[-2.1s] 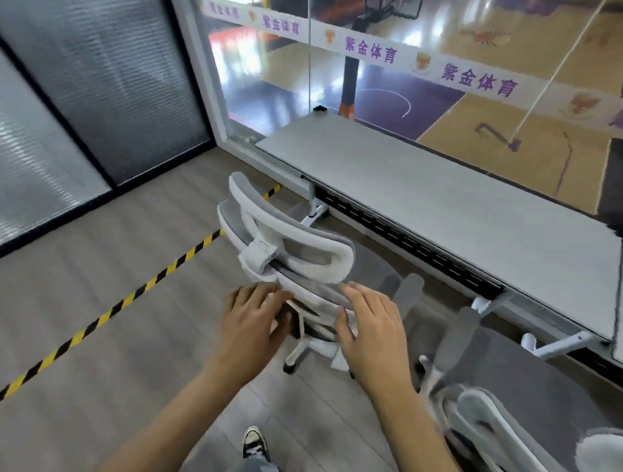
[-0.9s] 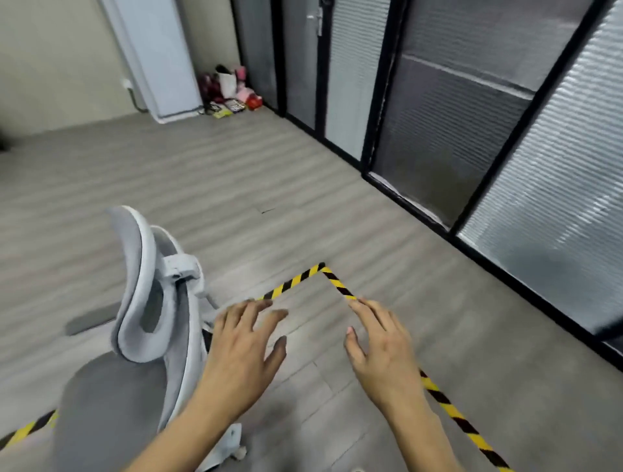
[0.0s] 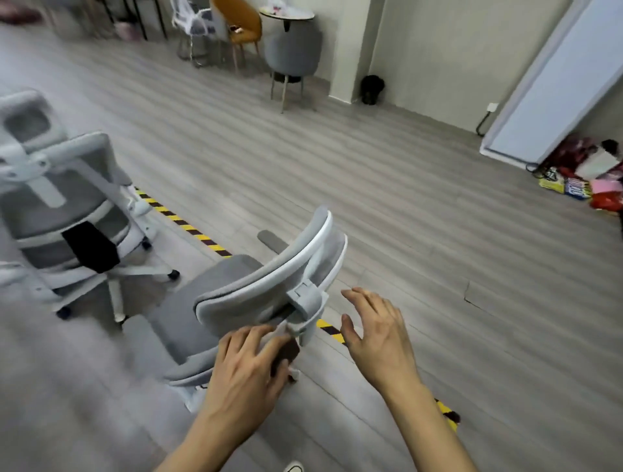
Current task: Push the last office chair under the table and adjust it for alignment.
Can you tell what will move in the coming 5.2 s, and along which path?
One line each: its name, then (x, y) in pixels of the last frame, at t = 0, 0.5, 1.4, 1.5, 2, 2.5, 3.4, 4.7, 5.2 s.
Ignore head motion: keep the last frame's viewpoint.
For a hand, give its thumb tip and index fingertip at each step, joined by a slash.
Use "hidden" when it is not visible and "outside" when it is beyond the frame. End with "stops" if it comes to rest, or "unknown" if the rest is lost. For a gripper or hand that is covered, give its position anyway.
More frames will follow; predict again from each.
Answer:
white and grey mesh office chair: (243, 321) (272, 316) (231, 332) (220, 333) (187, 340) (178, 341) (209, 347) (183, 349) (183, 349)
white and grey mesh office chair: (73, 214) (73, 214) (73, 214) (73, 214) (73, 214) (73, 214) (73, 214) (73, 214) (59, 205)
left hand: (282, 365)/(286, 345) (265, 347)/(245, 348) (275, 329)/(257, 346) (266, 320)/(251, 338) (234, 293)/(227, 315) (223, 268)/(222, 293) (255, 268)/(254, 285) (57, 139)/(47, 141) outside
right hand: (348, 317)/(345, 293) (329, 272)/(326, 266) (260, 242)/(240, 243) (242, 240)/(223, 242) (181, 234)/(162, 239) (164, 226)/(143, 235) (192, 219)/(175, 227) (79, 128)/(61, 124) (70, 155)/(49, 149)

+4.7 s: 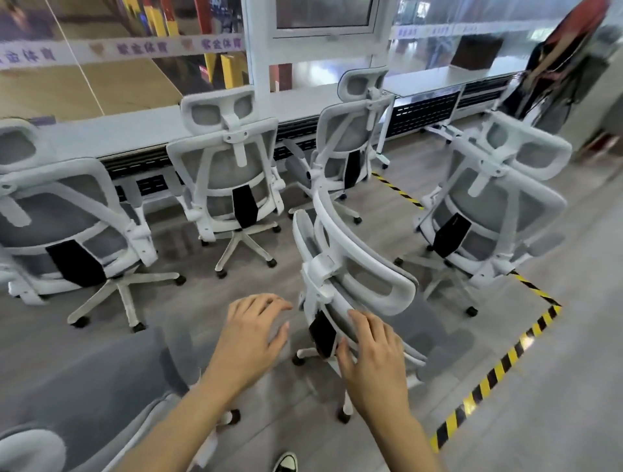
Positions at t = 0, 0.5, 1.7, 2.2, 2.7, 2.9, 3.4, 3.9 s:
white and grey mesh office chair: (360, 307) (360, 306) (368, 310) (350, 290) (344, 293) (353, 290) (405, 220) (405, 220)
left hand: (286, 319)/(291, 306) (297, 255)/(309, 235) (371, 324)/(354, 316) (358, 305)/(342, 298) (379, 295)/(367, 295) (439, 266)/(431, 264) (515, 211)/(507, 207) (501, 166)/(500, 164)
right hand: (344, 340)/(349, 315) (335, 325)/(353, 300) (432, 299)/(428, 288) (414, 276)/(408, 264) (427, 260)/(421, 249) (465, 239)/(453, 226) (547, 196)/(542, 184) (542, 170)/(542, 163)

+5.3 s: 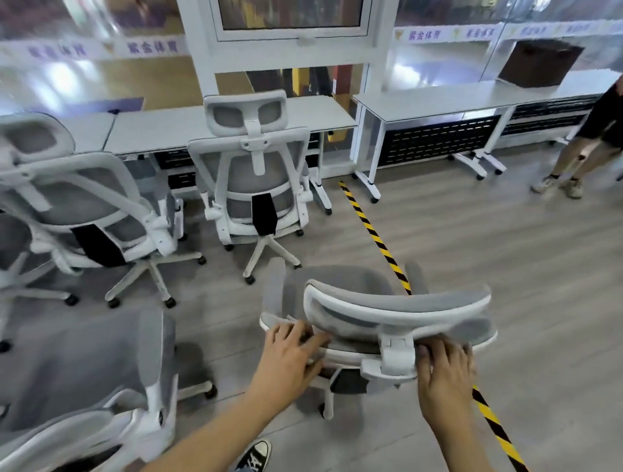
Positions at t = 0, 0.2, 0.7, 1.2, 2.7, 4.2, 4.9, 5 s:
white and grey mesh office chair: (88, 404) (88, 404) (88, 404) outside outside outside outside outside
white and grey mesh office chair: (375, 336) (364, 327) (357, 327) (361, 321) (356, 338) (360, 340) (367, 350) (365, 349)
left hand: (321, 360)/(326, 340) (315, 371)/(322, 346) (256, 389)/(256, 360) outside/(33, 446) outside outside outside outside
right hand: (427, 350)/(422, 347) (419, 346)/(414, 344) (406, 342)/(410, 336) (248, 357)/(257, 342) (209, 418)/(222, 401) (219, 414)/(231, 395) (234, 444)/(242, 425) (237, 444)/(243, 427)

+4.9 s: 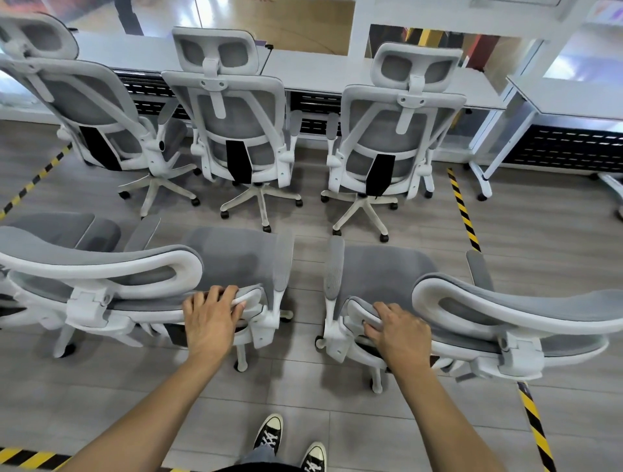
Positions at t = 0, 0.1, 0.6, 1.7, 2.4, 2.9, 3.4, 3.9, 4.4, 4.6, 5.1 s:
white and grey mesh office chair: (39, 234) (39, 234) (39, 234) (39, 234) (39, 234) outside outside outside outside outside outside
white and grey mesh office chair: (170, 292) (170, 292) (173, 295) (146, 306) (146, 306) (129, 292) (162, 290) (155, 294) (148, 296) (146, 298) (143, 299)
white and grey mesh office chair: (458, 326) (455, 325) (452, 319) (374, 278) stops
left hand: (237, 309)/(231, 297) (237, 309)/(232, 299) (242, 313)/(237, 302) outside outside outside outside outside outside outside outside
right hand: (368, 334)/(379, 323) (370, 335)/(380, 324) (370, 326)/(382, 321) (21, 369)/(16, 344) outside outside (27, 292)/(41, 282) (27, 300)/(27, 289) (14, 302)/(15, 290) (14, 300)/(15, 290) (4, 314)/(4, 300)

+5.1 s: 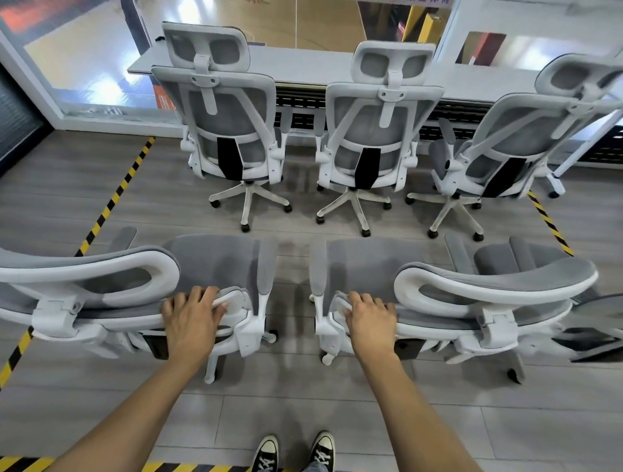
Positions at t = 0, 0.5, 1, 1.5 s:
white and grey mesh office chair: (136, 304) (144, 302) (185, 304) (185, 304)
white and grey mesh office chair: (428, 307) (430, 307) (425, 310) (439, 315)
left hand: (218, 313)/(211, 301) (233, 315)/(235, 297) (398, 341)/(401, 321) (418, 352)/(404, 320)
right hand: (350, 326)/(355, 313) (354, 313)/(356, 288) (523, 348)/(522, 333) (540, 357)/(541, 331)

